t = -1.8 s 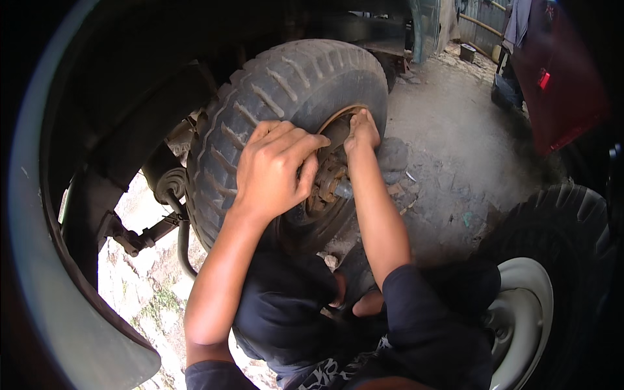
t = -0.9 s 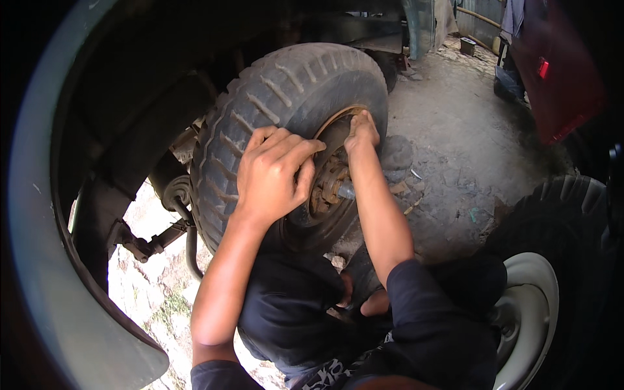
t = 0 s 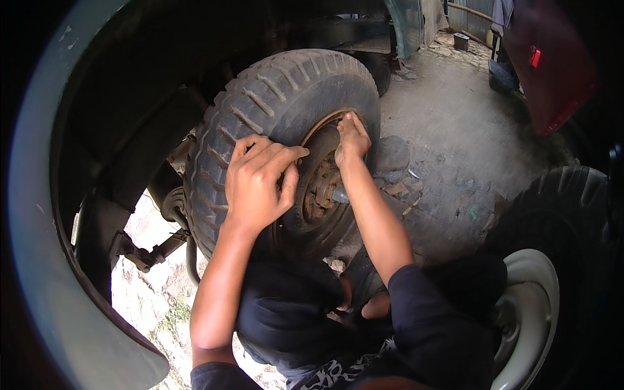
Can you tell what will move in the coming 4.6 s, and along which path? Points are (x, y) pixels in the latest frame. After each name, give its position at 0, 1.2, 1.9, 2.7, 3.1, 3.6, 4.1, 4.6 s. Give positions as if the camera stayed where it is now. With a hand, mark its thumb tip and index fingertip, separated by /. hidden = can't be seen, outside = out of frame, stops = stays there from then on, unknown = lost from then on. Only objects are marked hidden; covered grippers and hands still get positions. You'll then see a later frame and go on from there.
small piece of reddish-brown sandpaper: (346, 117) (357, 137) (328, 126) (306, 149) (301, 154) (307, 146) (313, 137) (332, 123)
left hand: (289, 163)/(302, 154) (258, 157)/(267, 142) (258, 145)/(262, 133) (260, 146)/(263, 135) (259, 141)/(264, 131) (262, 149)/(265, 138) (265, 153)/(265, 142) (268, 152)/(266, 141)
right hand: (353, 116)/(351, 115) (359, 144)/(361, 136) (325, 130)/(331, 118) (308, 149)/(309, 137) (306, 155)/(306, 142) (328, 130)/(325, 119) (321, 143)/(319, 133) (337, 129)/(335, 116)

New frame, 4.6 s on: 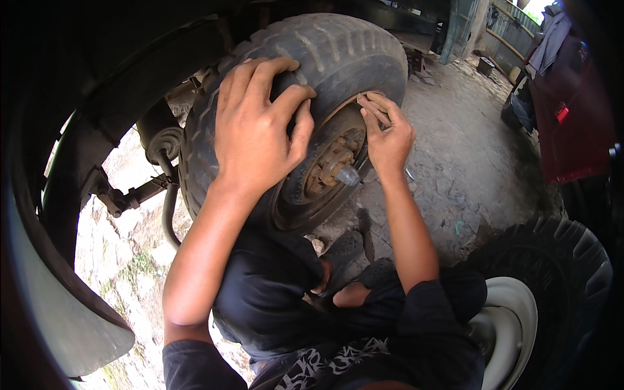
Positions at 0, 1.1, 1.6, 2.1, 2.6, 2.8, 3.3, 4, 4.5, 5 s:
small piece of reddish-brown sandpaper: (364, 100) (356, 104) (375, 121) (349, 136) (355, 135) (350, 133) (345, 131) (366, 110) (364, 101) hidden
left hand: (301, 109)/(302, 96) (302, 105)/(306, 95) (318, 125)/(329, 110) (330, 128)/(342, 121) (343, 136)/(343, 116) (341, 138)/(339, 113) (340, 140)/(339, 115) (313, 107)/(318, 96) (318, 111)/(321, 105) (322, 113)/(322, 109)
right hand: (366, 108)/(369, 94) (357, 113)/(351, 101) (362, 118)/(364, 107) (364, 132)/(356, 123) (363, 127)/(350, 121) (362, 129)/(346, 120) (352, 128)/(338, 109) (371, 99)/(367, 95) (366, 100)/(366, 94) (366, 102)/(362, 94)

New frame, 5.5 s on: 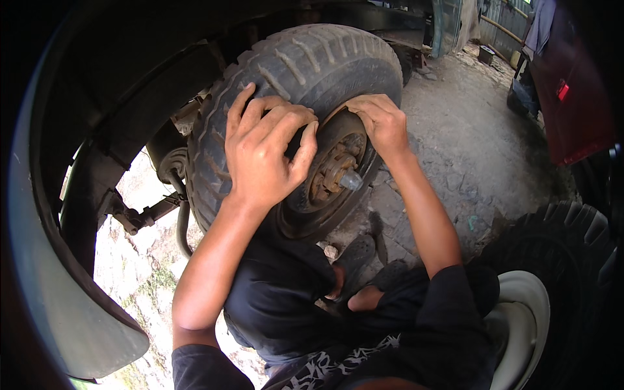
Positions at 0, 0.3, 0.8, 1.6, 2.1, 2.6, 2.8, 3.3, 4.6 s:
small piece of reddish-brown sandpaper: hidden hidden (374, 121) (399, 119) (384, 129) (352, 130) (335, 134) (329, 133) (328, 138)
left hand: (310, 125)/(309, 122) (306, 126)/(310, 122) (362, 135)/(364, 117) (387, 105)/(391, 104) (377, 124)/(375, 122) (346, 86)/(341, 77) (302, 28)/(285, 16) (306, 41)/(282, 31) (307, 40)/(285, 31)
right hand: (360, 106)/(355, 99) (365, 104)/(361, 97) (374, 116)/(373, 106) (387, 124)/(396, 109) (367, 139)/(372, 125) (340, 133)/(337, 126) (327, 132)/(327, 125) (319, 124)/(322, 123) (319, 129)/(323, 127)

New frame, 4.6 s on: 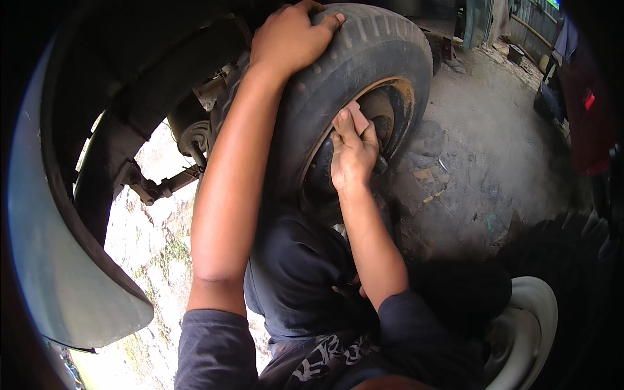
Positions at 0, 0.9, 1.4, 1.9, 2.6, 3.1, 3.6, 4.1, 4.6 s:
small piece of reddish-brown sandpaper: (355, 118) (343, 133) (330, 150) (343, 145) (335, 155) (328, 165) (320, 175) (316, 194) (322, 200)
left hand: (337, 19)/(315, 10) (335, 11)/(313, 7) (336, 12)/(315, 8) (353, 29)/(329, 4) (384, 104)/(391, 91) (385, 106)/(391, 95) (387, 107)/(391, 97) stops
right hand: (346, 108)/(351, 107) (328, 129)/(336, 130) (320, 142)/(329, 147) (332, 147)/(339, 139) (314, 150)/(323, 147) (309, 164)/(318, 157) (302, 174)/(311, 173) (303, 189)/(308, 185) (311, 200)/(313, 191)

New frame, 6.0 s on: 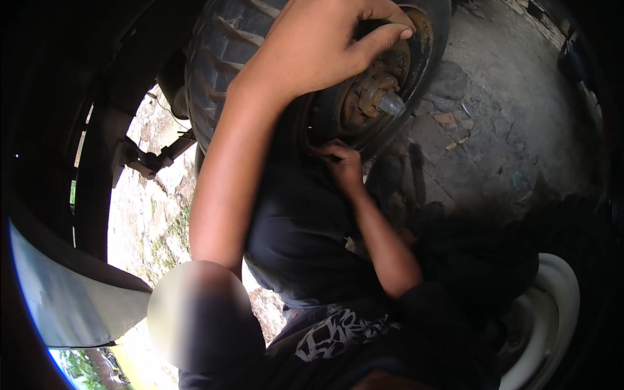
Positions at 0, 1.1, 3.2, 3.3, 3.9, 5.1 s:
small piece of reddish-brown sandpaper: (327, 151) (340, 150) (360, 138) (359, 136) (355, 130) (397, 104)
left hand: (400, 29)/(403, 25) (399, 26)/(402, 23) (401, 35)/(403, 29) (398, 34)/(402, 26) (403, 42)/(406, 27) (383, 95)/(402, 79)
right hand: (312, 153)/(311, 143) (325, 150)/(324, 142) (348, 136)/(352, 135) (350, 134)/(353, 132) (344, 127)/(347, 123) (416, 102)/(409, 94)

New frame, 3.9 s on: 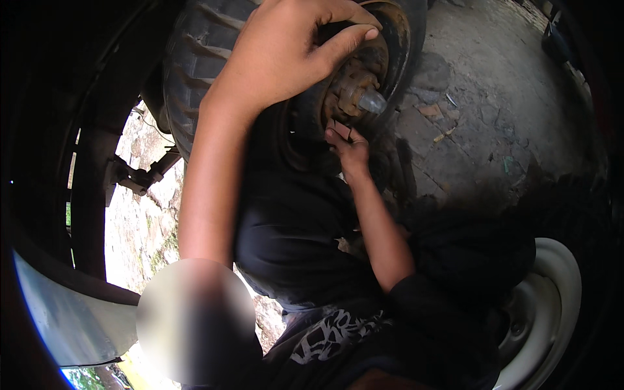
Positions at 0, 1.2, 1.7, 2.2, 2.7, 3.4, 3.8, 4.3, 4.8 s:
small piece of reddish-brown sandpaper: (339, 131) (376, 101) (384, 107) (393, 92) (413, 94) (404, 90) (402, 94) (390, 90) (372, 90)
left hand: (371, 39)/(374, 23) (361, 94)/(379, 76) (368, 108)/(377, 85) (376, 84)/(384, 70) (388, 91)/(399, 71) (384, 87)/(396, 72) (388, 91)/(392, 88) (391, 85)/(387, 90) (366, 80)/(367, 87)
right hand: (328, 129)/(331, 125) (395, 97)/(388, 90) (403, 94)/(396, 91) (398, 102)/(406, 98) (408, 102)/(414, 103) (428, 98)/(424, 76) (407, 94)/(408, 81) (397, 92)/(406, 78) (365, 98)/(382, 76)

